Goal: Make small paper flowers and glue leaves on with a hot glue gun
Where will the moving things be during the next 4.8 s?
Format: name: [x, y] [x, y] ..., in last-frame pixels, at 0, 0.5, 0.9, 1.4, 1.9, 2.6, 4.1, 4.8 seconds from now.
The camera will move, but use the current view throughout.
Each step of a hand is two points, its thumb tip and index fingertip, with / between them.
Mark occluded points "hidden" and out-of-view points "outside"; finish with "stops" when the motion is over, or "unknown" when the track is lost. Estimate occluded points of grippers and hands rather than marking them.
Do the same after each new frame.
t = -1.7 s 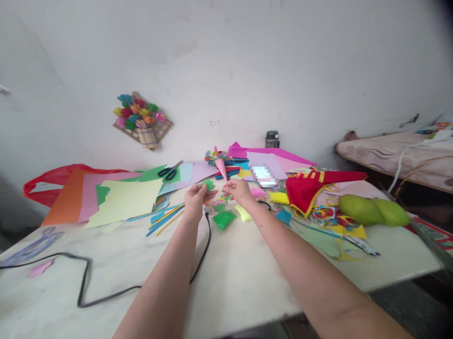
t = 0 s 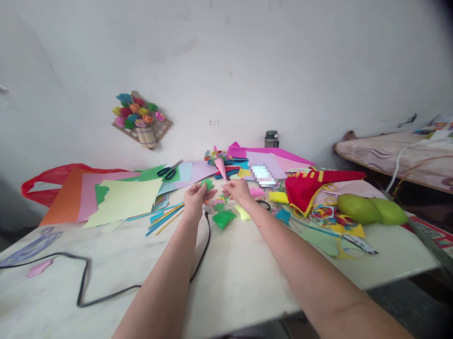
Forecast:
green paper flower cutout: [207, 185] [207, 185] [208, 185] [208, 184] [208, 184] [210, 186] [198, 188] [198, 191]
left hand: [208, 183]/[206, 187] [208, 183]/[207, 187] [209, 184]/[207, 187] [209, 184]/[207, 184] [209, 184]/[208, 185] [211, 185]/[209, 186] [198, 187]/[197, 189] [198, 191]/[196, 191]
right hand: [222, 186]/[223, 189] [230, 186]/[224, 184] [220, 187]/[224, 190] [225, 187]/[221, 186] [224, 189]/[223, 188] [223, 183]/[224, 185] [234, 187]/[231, 187] [237, 191]/[234, 190]

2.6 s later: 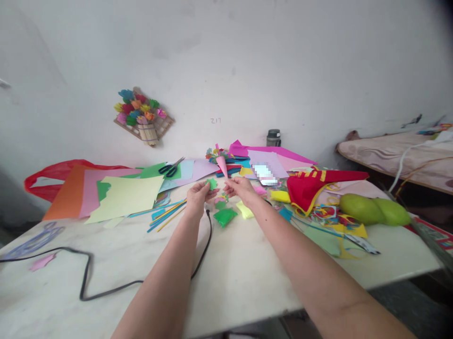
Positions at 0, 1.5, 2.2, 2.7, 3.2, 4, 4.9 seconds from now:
green paper flower cutout: [212, 184] [200, 186] [199, 189] [200, 190] [199, 190] [199, 190] [179, 185]
white hot glue gun: hidden [205, 204] [205, 204] [205, 204] [205, 204] [205, 204] [196, 199]
left hand: [213, 183]/[210, 183] [200, 185]/[199, 186] [200, 188]/[198, 189] [200, 189]/[198, 189] [200, 189]/[198, 190] [200, 189]/[197, 190] [180, 186]/[176, 187]
right hand: [225, 181]/[226, 184] [235, 186]/[233, 186] [238, 189]/[235, 189] [239, 191]/[236, 191] [238, 190]/[237, 192] [238, 189]/[238, 191] [197, 206]/[204, 198]

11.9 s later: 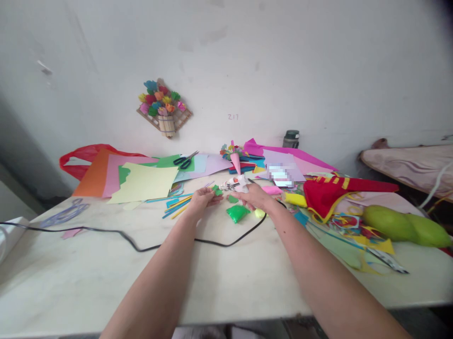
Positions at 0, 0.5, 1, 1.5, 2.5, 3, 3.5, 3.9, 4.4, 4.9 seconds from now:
green paper flower cutout: [216, 190] [213, 186] [179, 168] [194, 170] [222, 186] [227, 188] stops
white hot glue gun: [239, 184] [239, 184] [218, 185] hidden hidden hidden hidden hidden hidden hidden
tiny pink paper flower: hidden hidden hidden hidden [248, 191] [233, 185] [230, 188] stops
left hand: [218, 191]/[214, 193] [213, 187]/[209, 189] [180, 172]/[177, 174] [194, 174]/[191, 176] [225, 188]/[219, 189] [228, 191]/[223, 192] stops
right hand: [233, 193]/[239, 198] [234, 194]/[240, 198] [224, 192]/[223, 188] unknown

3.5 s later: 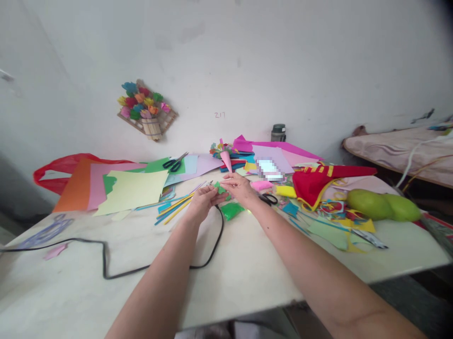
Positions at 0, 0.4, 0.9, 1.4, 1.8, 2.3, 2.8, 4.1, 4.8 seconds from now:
right hand: [222, 185]/[219, 184] [222, 186]/[218, 184] [223, 186]/[220, 185] [223, 182]/[222, 181] [221, 186]/[222, 190] [221, 186]/[227, 192] [224, 183]/[226, 188] [222, 187]/[221, 190] [222, 185]/[221, 188]

